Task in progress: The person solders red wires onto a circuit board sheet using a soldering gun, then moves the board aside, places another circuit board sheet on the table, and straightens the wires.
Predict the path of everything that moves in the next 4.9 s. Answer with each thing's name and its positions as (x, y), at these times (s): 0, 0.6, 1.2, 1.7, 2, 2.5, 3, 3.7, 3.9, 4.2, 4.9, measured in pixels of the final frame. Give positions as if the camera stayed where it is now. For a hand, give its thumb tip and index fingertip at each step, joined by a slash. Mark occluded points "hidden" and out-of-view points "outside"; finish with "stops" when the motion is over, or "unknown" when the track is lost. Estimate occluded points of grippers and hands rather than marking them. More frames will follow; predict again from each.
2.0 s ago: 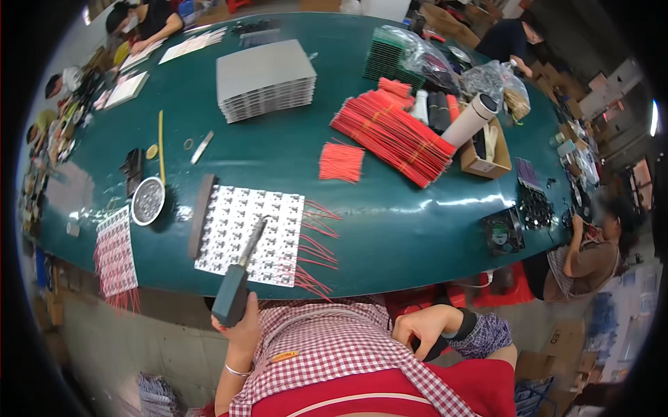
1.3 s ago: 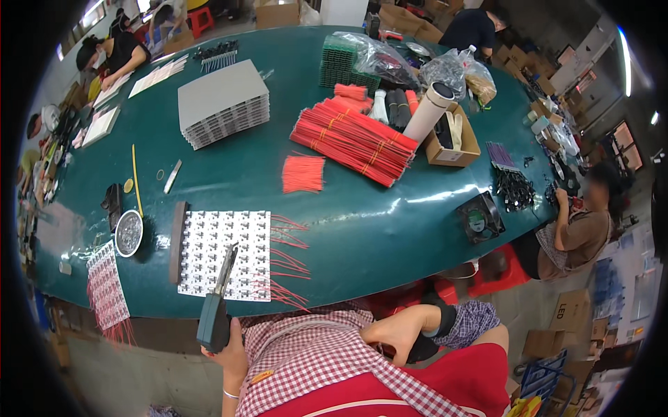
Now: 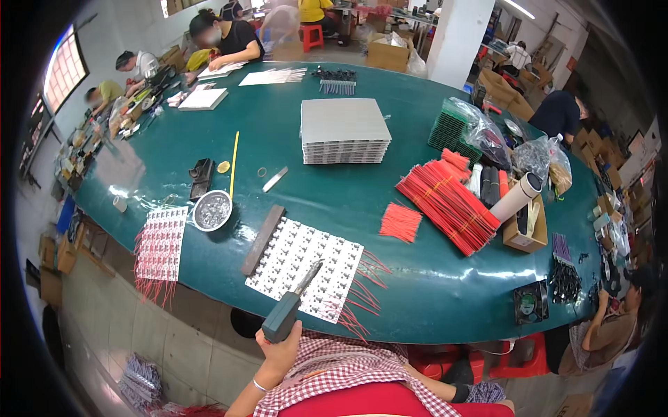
dark green soldering gun: (289, 302) (309, 298) (287, 280) (275, 292) (276, 293) (272, 301) (281, 329) (301, 342) stops
small bunch of short red wires: hidden hidden hidden hidden hidden (395, 229) (344, 287) (336, 295) stops
left hand: (301, 324)/(287, 319) (314, 319)/(309, 312) (300, 303)/(290, 290) (293, 314)/(279, 299) (292, 317)/(278, 302) (289, 325)/(277, 310) (293, 350)/(282, 336) (303, 357)/(299, 347) (303, 357)/(300, 348) (303, 357)/(300, 349) (304, 353)/(299, 343)
right hand: (383, 370)/(372, 359) (386, 375)/(376, 365) (419, 262)/(421, 259) (394, 230)/(397, 230) (405, 218)/(405, 214) (401, 245)/(400, 243) (357, 291)/(348, 284) (348, 303)/(339, 290) stops

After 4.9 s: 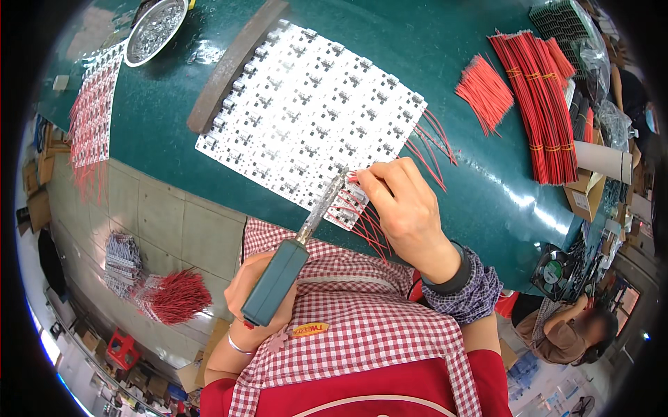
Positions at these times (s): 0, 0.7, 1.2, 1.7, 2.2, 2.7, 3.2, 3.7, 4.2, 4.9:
dark green soldering gun: (290, 253) (280, 265) (293, 246) (300, 241) (291, 248) (299, 242) (261, 277) (274, 256) (296, 240) (303, 236)
small bunch of short red wires: (355, 177) (354, 178) (359, 168) (359, 168) (359, 168) (359, 167) (358, 168) (366, 167) (364, 162) (363, 162)
left hand: (291, 270)/(285, 256) (287, 275)/(277, 263) (292, 262)/(286, 249) (295, 260)/(291, 246) (292, 262)/(289, 252) (294, 261)/(290, 247) (276, 286)/(269, 277) (282, 275)/(278, 261) (292, 264)/(290, 246) (297, 258)/(292, 247)
right hand: (374, 192)/(362, 172) (373, 194)/(361, 172) (376, 187)/(371, 166) (375, 187)/(369, 167) (377, 185)/(368, 165) (373, 192)/(371, 167) (373, 192)/(369, 167) (381, 189)/(377, 166) (381, 186)/(375, 163) (380, 178)/(370, 159)

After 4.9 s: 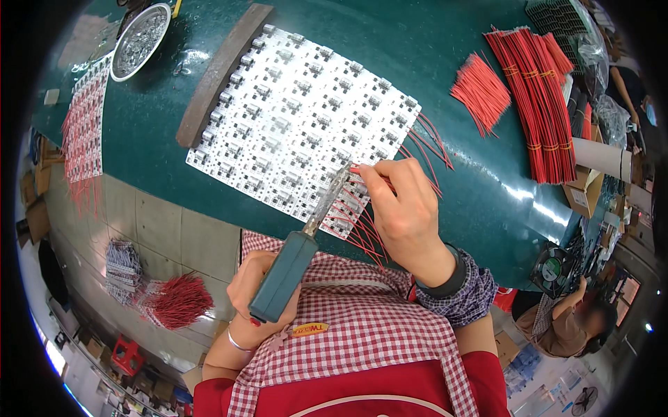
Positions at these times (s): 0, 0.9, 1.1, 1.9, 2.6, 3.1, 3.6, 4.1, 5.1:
dark green soldering gun: (299, 245) (296, 237) (301, 233) (286, 246) (296, 232) (305, 229) (282, 248) (295, 228) (313, 216)
small bunch of short red wires: (357, 169) (364, 157) (365, 156) (364, 156) (366, 151) (367, 151) (365, 152) (376, 141) (373, 141)
left hand: (293, 267)/(288, 257) (291, 263)/(290, 246) (293, 260)/(292, 243) (291, 264)/(288, 248) (293, 258)/(291, 241) (296, 258)/(291, 246) (287, 263)/(284, 251) (293, 251)/(292, 233) (301, 249)/(297, 236)
right hand: (375, 184)/(364, 167) (378, 180)/(373, 160) (378, 179)/(373, 157) (380, 174)/(372, 158) (386, 172)/(377, 153) (380, 172)/(375, 152) (382, 175)/(375, 153) (391, 162)/(386, 146) (388, 160)/(382, 143)

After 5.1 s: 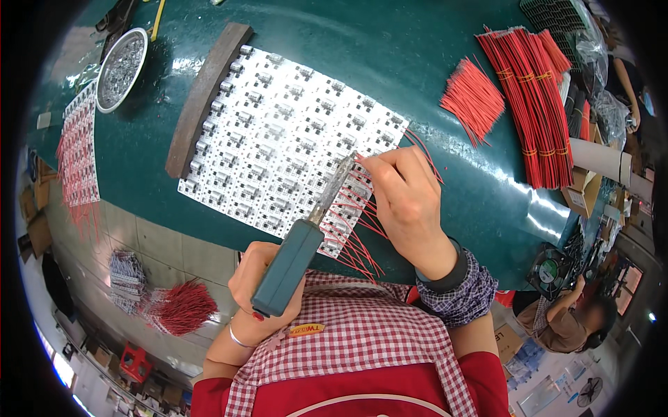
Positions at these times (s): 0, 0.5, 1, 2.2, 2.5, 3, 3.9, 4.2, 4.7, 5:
dark green soldering gun: (305, 235) (273, 267) (292, 238) (251, 282) (289, 227) (309, 209) (300, 218) (304, 212) (311, 205) (309, 205)
small bunch of short red wires: (360, 158) (362, 158) (364, 154) (364, 153) (372, 144) (369, 140) stops
left hand: (295, 266)/(290, 255) (279, 285)/(276, 269) (290, 262)/(289, 250) (269, 293)/(261, 276) (289, 262)/(285, 246) (300, 245)/(298, 234) stops
right hand: (377, 176)/(370, 161) (378, 176)/(371, 161) (386, 171)/(378, 154) (383, 169)/(376, 157) (387, 162)/(383, 151) (382, 158)/(378, 143) (383, 154)/(378, 144) (389, 153)/(385, 142) stops

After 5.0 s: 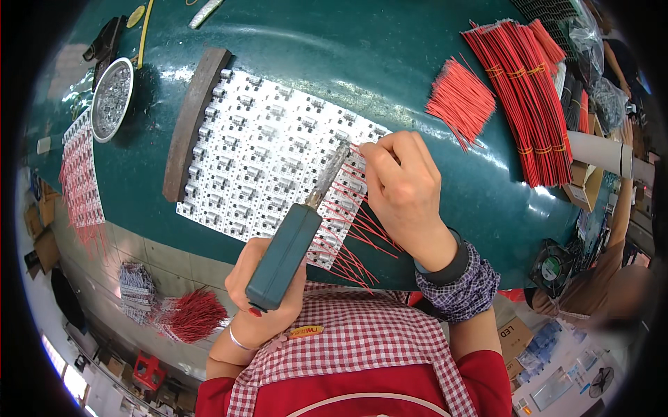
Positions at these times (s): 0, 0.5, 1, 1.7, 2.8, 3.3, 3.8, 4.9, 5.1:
dark green soldering gun: (302, 219) (65, 349) (164, 219) (191, 204) (285, 194) (303, 189) (308, 190) (282, 190) (283, 188)
right hand: (375, 160)/(368, 150) (379, 156)/(375, 150) (444, 142)/(442, 133) (455, 115)/(458, 114) (387, 145)/(386, 140) unknown

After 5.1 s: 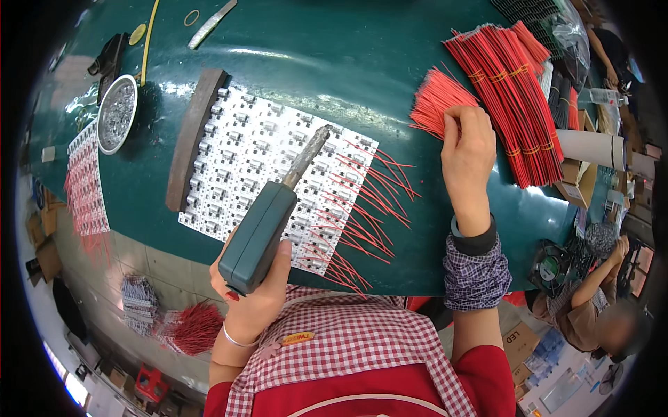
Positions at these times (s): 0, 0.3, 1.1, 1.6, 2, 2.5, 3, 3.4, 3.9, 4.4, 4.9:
dark green soldering gun: (276, 198) (276, 197) (287, 199) (293, 198) (296, 198) (299, 197) (302, 197) (302, 196) (302, 195) (289, 201) (245, 210)
short red wire: hidden (443, 116) (359, 136) (359, 139) (358, 135) (358, 135) (356, 135) (356, 135) (356, 134) (355, 134) (375, 133)
left hand: (283, 243)/(272, 231) (282, 242)/(273, 231) (288, 244)/(280, 232) (290, 244)/(284, 235) (291, 244)/(286, 236) (292, 243)/(287, 234) (294, 244)/(288, 239) (295, 244)/(289, 238) (296, 242)/(290, 239) (292, 247)/(284, 234) (265, 252)/(248, 238)
right hand: (447, 116)/(450, 114) (440, 117)/(445, 117) (379, 143)/(373, 136) (374, 147)/(370, 141) (377, 140)/(373, 134) (376, 144)/(371, 134) (374, 145)/(369, 135) (375, 146)/(369, 136) (375, 148)/(368, 136) (375, 154)/(367, 137) (438, 169)/(436, 162)

